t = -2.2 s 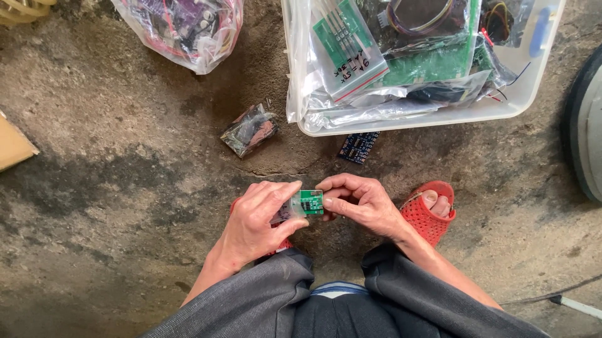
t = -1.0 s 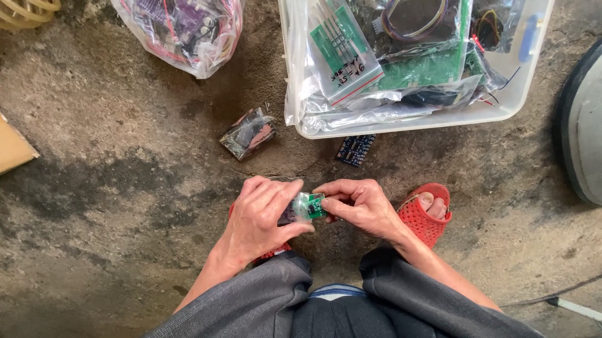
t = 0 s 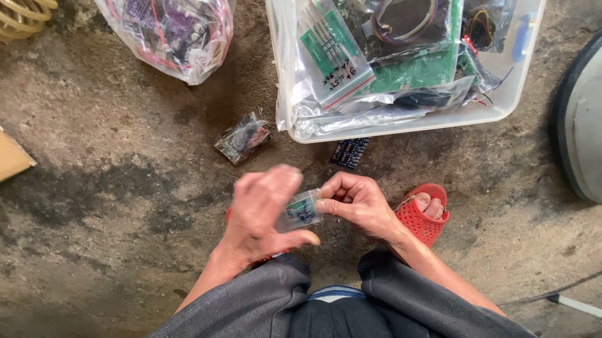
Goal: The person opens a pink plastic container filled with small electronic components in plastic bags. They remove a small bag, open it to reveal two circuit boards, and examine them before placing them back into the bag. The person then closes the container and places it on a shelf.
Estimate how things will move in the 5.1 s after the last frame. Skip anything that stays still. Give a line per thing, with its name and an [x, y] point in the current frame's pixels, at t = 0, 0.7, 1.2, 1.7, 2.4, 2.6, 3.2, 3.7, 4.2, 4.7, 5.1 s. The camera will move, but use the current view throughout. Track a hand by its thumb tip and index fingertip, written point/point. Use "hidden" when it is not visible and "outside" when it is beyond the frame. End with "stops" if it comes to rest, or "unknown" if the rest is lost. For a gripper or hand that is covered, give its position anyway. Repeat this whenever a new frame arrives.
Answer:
small green circuit board: [299, 209] [267, 187] [265, 182] stops
small clear zip bag: [298, 210] [270, 186] [272, 179] stops
larger blue circuit board: [349, 152] [349, 152] [345, 161] [320, 186] [306, 204] [305, 206] [304, 205] [305, 207] [304, 204] [304, 207] [304, 209]
left hand: [316, 242]/[298, 176] [260, 182]/[268, 171] [292, 190]/[290, 175] [302, 200]/[306, 176] [309, 212]/[311, 196] [310, 212]/[311, 199] [308, 213]/[309, 201] stops
right hand: [317, 205]/[317, 194] [346, 175]/[353, 156] [352, 167]/[364, 151] [345, 186]/[338, 185] [330, 202]/[322, 203] [330, 205]/[320, 207] [329, 201]/[321, 200] [326, 200]/[322, 203] [321, 195]/[314, 203] stops

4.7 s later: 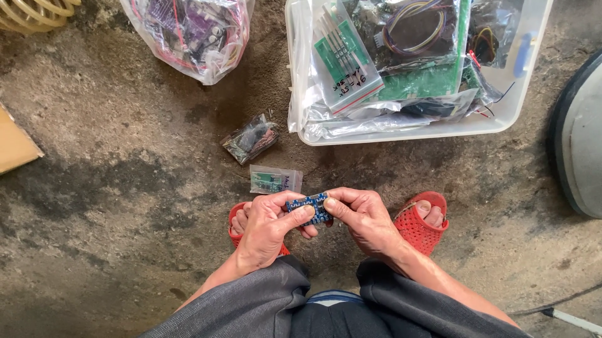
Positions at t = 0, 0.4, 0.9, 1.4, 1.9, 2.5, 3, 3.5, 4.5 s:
small green circuit board: [268, 179] [268, 179] [268, 179] [268, 179] [268, 179] hidden hidden [288, 212] [285, 221]
small clear zip bag: [276, 179] [276, 179] [276, 179] [276, 179] [276, 179] [279, 186] [285, 192] [291, 206] [291, 218]
larger blue circuit board: [306, 209] [306, 211] [304, 208] [288, 197] [309, 218] [332, 185] [324, 185] [332, 187] [322, 208]
small blue circuit board piece: hidden hidden hidden [326, 194] [359, 161] stops
left hand: [312, 210]/[313, 207] [312, 212]/[313, 207] [312, 210]/[313, 206] [297, 197]/[301, 196] [304, 218]/[309, 209] [280, 199]/[277, 165] [277, 195]/[279, 184] [281, 198]/[295, 186] [270, 215]/[296, 197]
right hand: [325, 199]/[317, 204] [326, 202]/[318, 204] [325, 198]/[318, 200] [332, 191]/[329, 192] [348, 181]/[354, 171] [340, 184]/[340, 182] [328, 192]/[329, 181] [334, 192]/[331, 181] [337, 209]/[327, 214]

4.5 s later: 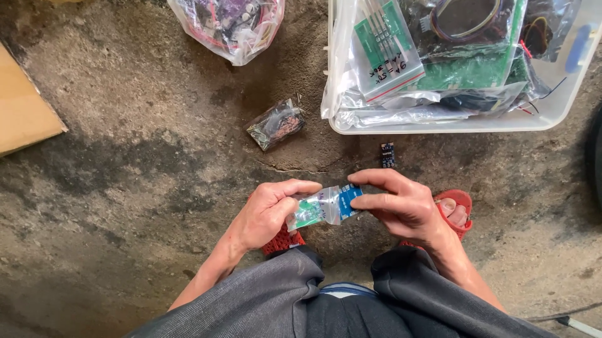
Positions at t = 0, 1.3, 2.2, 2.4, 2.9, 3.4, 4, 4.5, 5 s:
small green circuit board: [308, 211] [307, 213] [306, 208] [308, 209] [314, 209] [317, 204] [320, 200] [324, 198] [332, 196]
small clear zip bag: [314, 208] [315, 211] [316, 209] [318, 211] [319, 207] [325, 204] [324, 201] [328, 197] [335, 196]
larger blue circuit board: [349, 200] [337, 207] [330, 211] [332, 215] [333, 208] [336, 207] [333, 202] [339, 198] [349, 197]
left hand: [292, 204]/[319, 187] [303, 194]/[316, 179] [304, 189]/[318, 181] [306, 189]/[321, 180] [316, 189]/[327, 177] [313, 188]/[320, 181] [312, 187]/[320, 179] [322, 191]/[324, 172] [324, 191]/[329, 173]
right hand: [363, 202]/[353, 206] [360, 203]/[345, 211] [351, 219]/[337, 218] [346, 225]/[344, 213] [344, 209]/[345, 193] [348, 202]/[348, 188] [348, 196]/[348, 194] [353, 196]/[352, 187] [360, 195]/[359, 184]

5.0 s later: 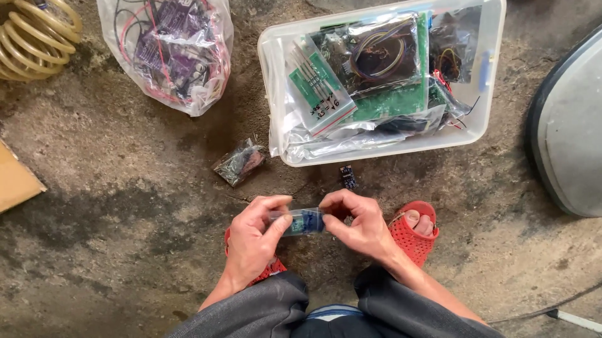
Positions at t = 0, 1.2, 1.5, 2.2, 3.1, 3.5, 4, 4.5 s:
larger blue circuit board: [313, 221] [316, 214] [318, 202] [307, 222] [308, 229] [314, 221] [309, 225] [313, 228]
left hand: [289, 218]/[291, 201] [281, 210]/[290, 201] [277, 209]/[284, 196] [285, 215]/[293, 200] [289, 234]/[300, 211] [286, 220]/[291, 210] [283, 220]/[293, 210] [293, 222]/[299, 212]
right hand: [325, 217]/[322, 208] [327, 211]/[327, 206] [326, 206]/[328, 202] [313, 228]/[317, 224] [313, 228]/[311, 222] [318, 226]/[321, 220] [318, 223]/[320, 221] [322, 220]/[324, 217]

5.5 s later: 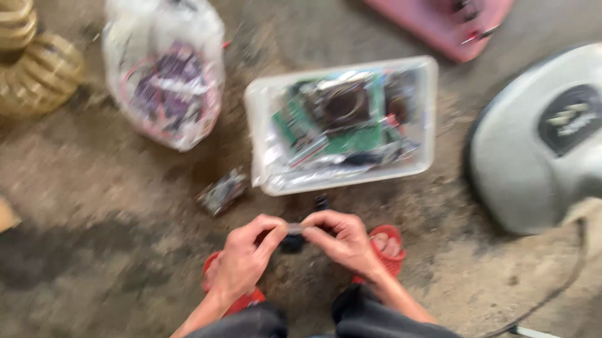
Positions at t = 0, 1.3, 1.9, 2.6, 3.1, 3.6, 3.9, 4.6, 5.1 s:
small clear zip bag: [293, 238] [401, 92] [401, 90] [401, 90] [401, 90] hidden hidden hidden hidden
small dark packet of components: [223, 192] [223, 192] [223, 192] [306, 175] [407, 93] stops
coiled black cable with red plug: [468, 13] [468, 13] [468, 13] [468, 13] [468, 13] outside outside [395, 89] [409, 116]
large plastic bag of purple boards and wires: [166, 71] [163, 55] [163, 62] [163, 62] [163, 62] [163, 62] [163, 62] [171, 60] [152, 77]
left hand: [281, 229]/[286, 234] [211, 122]/[169, 70] [204, 152]/[185, 138] [300, 174]/[303, 163] [389, 116]/[410, 91] [290, 128]/[295, 110] [283, 168]/[281, 153] [212, 101]/[133, 32] [178, 99]/[125, 77]
right hand: [303, 232]/[300, 227] [408, 82]/[418, 72] [410, 83]/[445, 72] [473, 123]/[469, 123] [403, 124]/[406, 106] [462, 10]/outside [447, 21]/[450, 16] [387, 120]/[390, 102] [404, 137]/[408, 125]

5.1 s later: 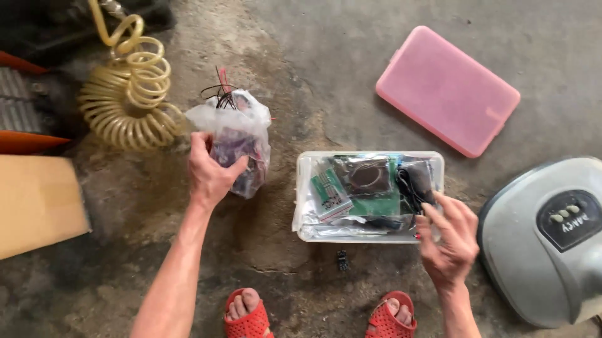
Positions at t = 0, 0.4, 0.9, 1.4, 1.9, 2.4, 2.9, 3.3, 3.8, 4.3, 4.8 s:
large plastic bag of purple boards and wires: [234, 143] [306, 182] [365, 192] [366, 197] [368, 199] [355, 199] [363, 198] [371, 182] hidden hidden hidden
pink plastic lid: [448, 91] [448, 91] [448, 91] [448, 91] [448, 91] [448, 91] [448, 91] [454, 96] [439, 178] [424, 264] [374, 209]
left hand: [248, 160]/[218, 141] [289, 214]/[287, 212] [367, 231]/[385, 187] [367, 229]/[382, 189] [367, 244]/[378, 188] [305, 208]/[287, 181] [358, 236]/[373, 199] [374, 194]/[386, 187] unknown
right hand: [420, 215]/[423, 206] [431, 245]/[471, 196] [401, 189]/[411, 173] [379, 205]/[406, 170] [415, 217]/[428, 204] [341, 264]/[349, 259] [431, 253]/[426, 237] [451, 128]/[501, 136] unknown

